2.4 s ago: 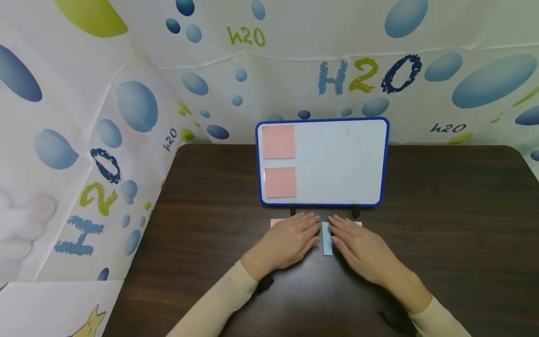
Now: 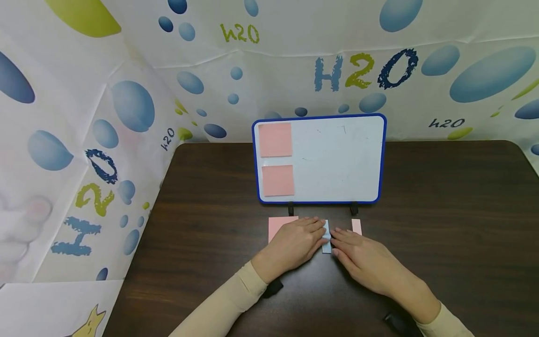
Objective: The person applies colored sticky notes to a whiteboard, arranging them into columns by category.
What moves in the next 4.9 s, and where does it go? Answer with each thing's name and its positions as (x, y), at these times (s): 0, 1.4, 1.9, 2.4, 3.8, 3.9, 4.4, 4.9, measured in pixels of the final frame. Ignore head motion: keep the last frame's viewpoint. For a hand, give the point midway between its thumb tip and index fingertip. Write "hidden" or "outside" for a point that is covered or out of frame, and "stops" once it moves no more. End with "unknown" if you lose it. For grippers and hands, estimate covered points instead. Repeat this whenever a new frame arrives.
narrow light blue sticky note: (327, 234) (327, 231) (327, 232) (327, 232) (326, 226) (326, 226) (325, 226) (323, 221)
left hand: (320, 235) (320, 233) (319, 232) (321, 232) (318, 226) (318, 228) (317, 227) (315, 220)

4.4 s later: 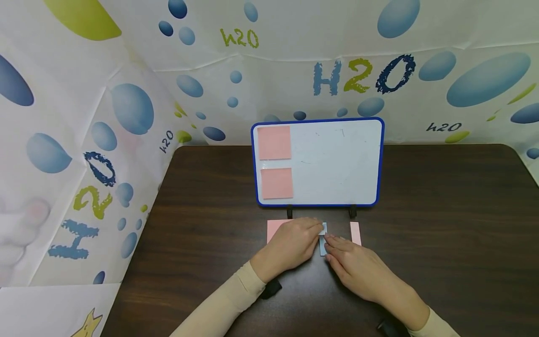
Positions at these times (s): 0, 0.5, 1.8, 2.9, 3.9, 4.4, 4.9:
narrow light blue sticky note: (323, 229) (321, 224) (312, 199) (309, 178) (307, 150) (309, 145) (311, 140)
left hand: (316, 230) (313, 223) (302, 199) (300, 178) (298, 149) (301, 143) (301, 137)

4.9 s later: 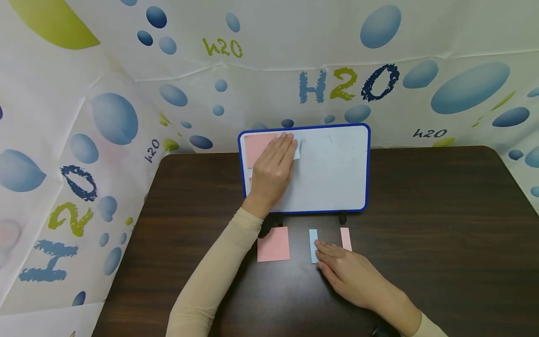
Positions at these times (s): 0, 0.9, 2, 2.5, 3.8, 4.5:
left hand: (288, 145) (291, 147) (297, 154) (298, 157) (292, 152) (292, 149)

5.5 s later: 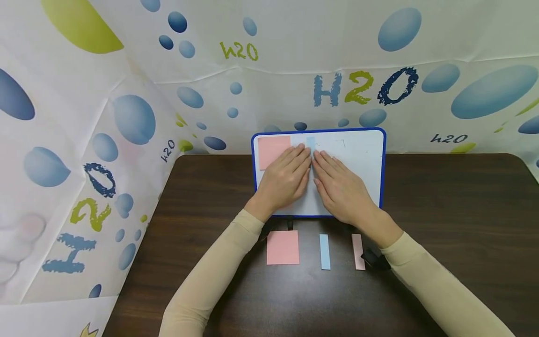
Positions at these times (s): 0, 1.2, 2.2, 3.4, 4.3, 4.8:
left hand: (304, 163) (304, 180) (305, 184) (306, 206) (311, 242) (319, 252)
right hand: (307, 171) (307, 187) (308, 189) (318, 208) (326, 245) (325, 254)

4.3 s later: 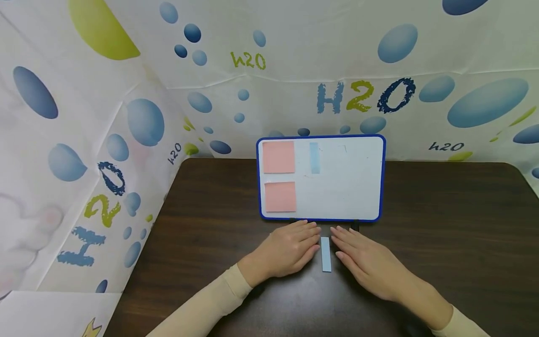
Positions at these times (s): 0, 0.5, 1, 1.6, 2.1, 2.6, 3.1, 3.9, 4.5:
left hand: (313, 243) (321, 253) (323, 257) (323, 255) (324, 256) (322, 253) (322, 253) (321, 250) (319, 249)
right hand: (328, 246) (327, 255) (327, 260) (329, 261) (326, 264) (327, 265) (325, 266) (325, 268) (320, 267)

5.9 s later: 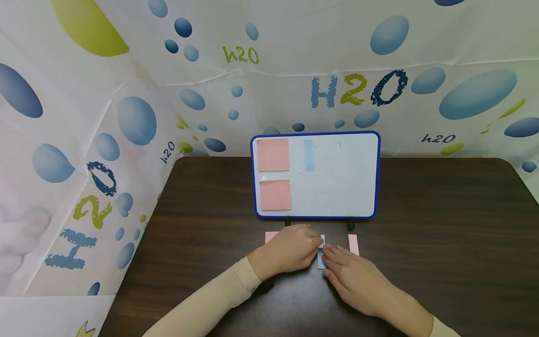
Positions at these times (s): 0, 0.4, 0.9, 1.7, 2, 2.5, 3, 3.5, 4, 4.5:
narrow light blue sticky note: (322, 242) (321, 240) (320, 237) (318, 229) (316, 223) (311, 211) (307, 196) (308, 189) stops
left hand: (314, 244) (312, 242) (311, 235) (310, 228) (309, 221) (304, 208) (299, 193) (301, 187) stops

